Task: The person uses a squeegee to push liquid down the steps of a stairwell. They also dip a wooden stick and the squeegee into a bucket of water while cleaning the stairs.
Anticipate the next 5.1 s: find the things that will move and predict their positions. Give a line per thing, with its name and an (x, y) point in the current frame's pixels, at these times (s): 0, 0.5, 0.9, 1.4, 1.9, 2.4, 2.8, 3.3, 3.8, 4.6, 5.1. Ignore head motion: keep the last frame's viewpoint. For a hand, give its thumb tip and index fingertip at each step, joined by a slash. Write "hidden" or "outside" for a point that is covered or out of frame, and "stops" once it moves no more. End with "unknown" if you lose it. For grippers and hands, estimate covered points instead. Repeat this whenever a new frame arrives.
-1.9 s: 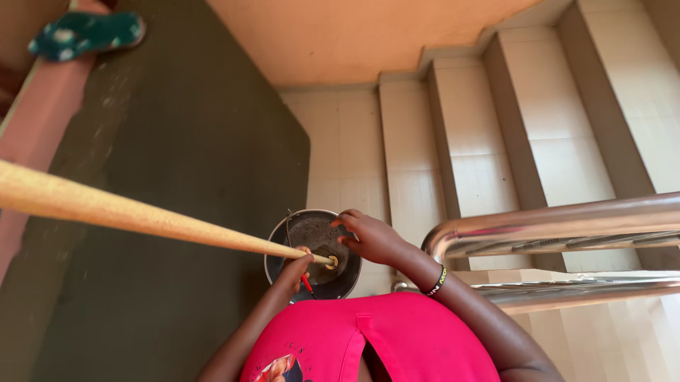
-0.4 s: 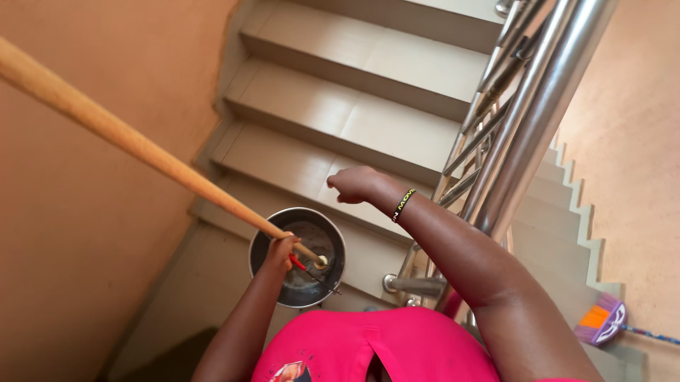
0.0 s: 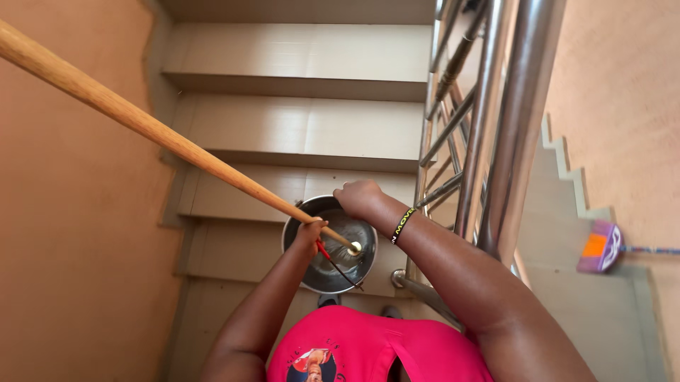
metal bucket with red grip: (329, 244) (353, 209) (349, 198) (347, 191) (347, 191) stops
long wooden mop stick: (197, 155) (275, 75) (295, 51) (298, 70) (261, 91) (242, 116) (235, 111) stops
left hand: (326, 221)/(322, 220) (366, 180)/(363, 184) (369, 168)/(367, 172) (348, 149)/(343, 155) (336, 160)/(331, 165) (311, 161)/(295, 160) (334, 173)/(328, 171) (336, 213)/(337, 212) (282, 256)/(289, 255) (365, 304)/(376, 300) outside
right hand: (351, 204)/(344, 196) (372, 186)/(376, 149) (390, 189)/(386, 145) (391, 182)/(391, 143) (384, 190)/(386, 142) (360, 179)/(355, 168) (365, 182)/(358, 168) (367, 174)/(360, 169) (343, 171)/(337, 164) (408, 377)/(414, 353) outside

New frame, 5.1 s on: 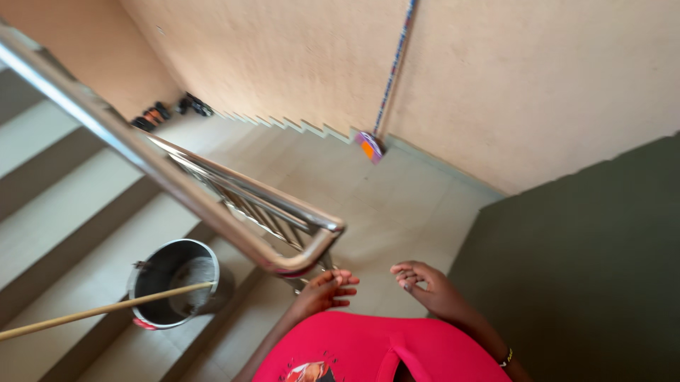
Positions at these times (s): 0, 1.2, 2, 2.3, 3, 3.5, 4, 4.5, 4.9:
purple and orange broom with blue floral handle: (389, 87) (389, 87) (389, 87) (389, 87) (397, 84) (381, 108) (363, 122) (366, 134) (372, 121)
left hand: (339, 278)/(347, 274) (394, 131)/(398, 137) (387, 95)/(389, 97) (360, 92)/(362, 94) (361, 46)/(363, 51) (387, 50)/(376, 48) (375, 57)/(375, 58) (376, 70)/(372, 72) (377, 58)/(373, 62)
right hand: (403, 283)/(395, 271) (444, 126)/(436, 123) (425, 15)/(422, 8) (410, 3)/outside outside (390, 6)/(389, 2) (371, 11)/(375, 12) (367, 26)/(371, 29) (366, 32)/(371, 31)

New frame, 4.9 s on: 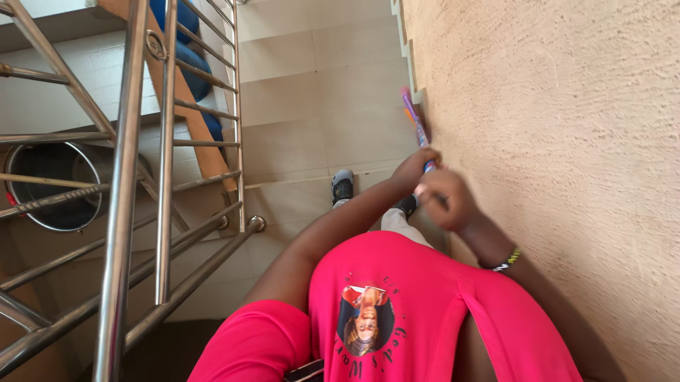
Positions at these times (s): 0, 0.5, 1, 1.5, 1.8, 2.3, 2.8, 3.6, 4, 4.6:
purple and orange broom with blue floral handle: (423, 142) (394, 149) (387, 160) (409, 151) (380, 158) (390, 149) (385, 146) (344, 154) (332, 172) (329, 157)
left hand: (447, 170)/(439, 165) (435, 173)/(429, 171) (420, 182)/(417, 179) (448, 174)/(445, 172) (432, 177)/(426, 174) (439, 168)/(436, 165) (441, 160)/(438, 158) (405, 169)/(396, 164) (396, 177)/(388, 180) (393, 170)/(387, 169)
right hand: (419, 191)/(429, 197) (445, 191)/(453, 206) (423, 187)/(429, 203) (434, 184)/(441, 201) (446, 176)/(446, 195) (434, 174)/(439, 192) (467, 165)/(471, 188) (409, 156)/(407, 174) (347, 180)/(364, 188) (362, 166)/(371, 180)

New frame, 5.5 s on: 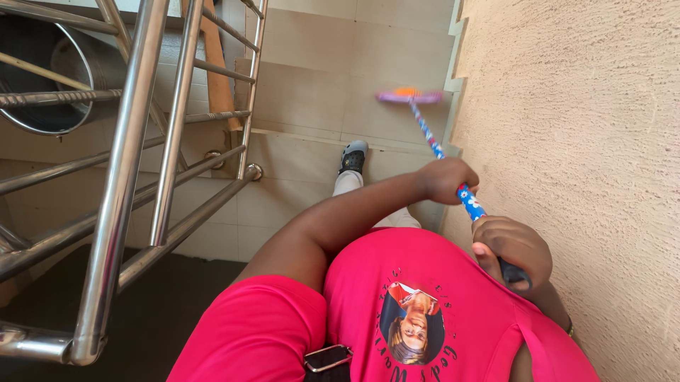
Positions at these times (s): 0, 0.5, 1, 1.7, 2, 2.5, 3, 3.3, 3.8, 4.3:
purple and orange broom with blue floral handle: (437, 151) (419, 135) (458, 143) (398, 139) (370, 139) (363, 130) (330, 122) (330, 143) (332, 110) (322, 136)
left hand: (472, 193)/(459, 191) (444, 173)/(440, 169) (506, 182)/(491, 180) (450, 150)/(442, 152) (432, 137)/(423, 140) (433, 145)/(424, 145) (400, 134)/(391, 135) (405, 149)/(396, 148) (390, 130)/(381, 132) (387, 146)/(377, 143)
right hand: (475, 239)/(490, 255) (450, 203)/(454, 213) (533, 226)/(540, 243) (478, 128)/(486, 160) (440, 105)/(459, 137) (431, 141)/(446, 176) (395, 123)/(403, 154) (410, 124)/(419, 159) (364, 162)/(377, 174) (384, 133)/(387, 156)

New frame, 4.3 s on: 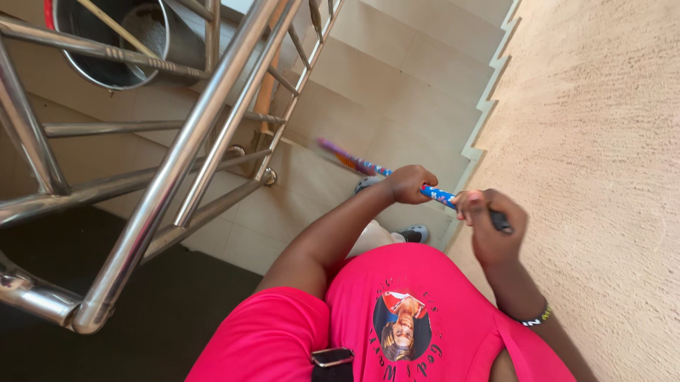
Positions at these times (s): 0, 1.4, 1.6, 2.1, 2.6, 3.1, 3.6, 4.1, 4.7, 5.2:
purple and orange broom with blue floral handle: (387, 173) (448, 161) (417, 178) (386, 180) (386, 139) (368, 61) (370, 42) (365, 47) (410, 39) (395, 54)
left hand: (433, 197)/(424, 192) (494, 195)/(483, 190) (463, 201)/(455, 197) (409, 188)/(403, 183) (407, 140)/(402, 137) (381, 67)/(369, 72) (376, 56)/(374, 57) (368, 61)/(366, 61) (410, 61)/(408, 60) (395, 74)/(394, 73)
right hand: (470, 194)/(463, 214) (557, 221)/(559, 240) (534, 225)/(543, 227) (468, 233)/(479, 228) (492, 141)/(498, 145) outside outside outside outside outside

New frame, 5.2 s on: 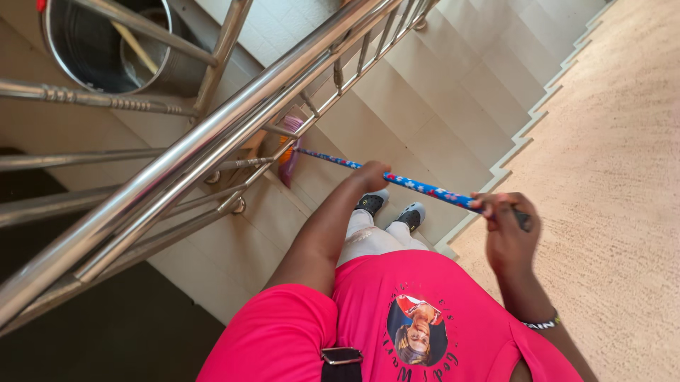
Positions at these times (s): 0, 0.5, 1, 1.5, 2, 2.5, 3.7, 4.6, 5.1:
purple and orange broom with blue floral handle: (388, 176) (389, 173) (432, 188) (419, 197) (472, 186) (438, 221) (548, 308) (544, 305) (557, 295)
left hand: (387, 179)/(387, 177) (384, 174)/(380, 174) (418, 193)/(417, 191) (418, 200)/(413, 198) (460, 175)/(446, 181) (423, 218)/(415, 218) (507, 307)/(509, 303) (505, 308)/(502, 301) (528, 309)/(523, 303)
right hand: (502, 197)/(495, 201) (504, 192)/(502, 191) (549, 234)/(551, 233) (561, 211)/(553, 226) (593, 248)/(592, 265) (580, 250)/(574, 255) (550, 362)/(558, 370) (571, 366)/(578, 381) outside

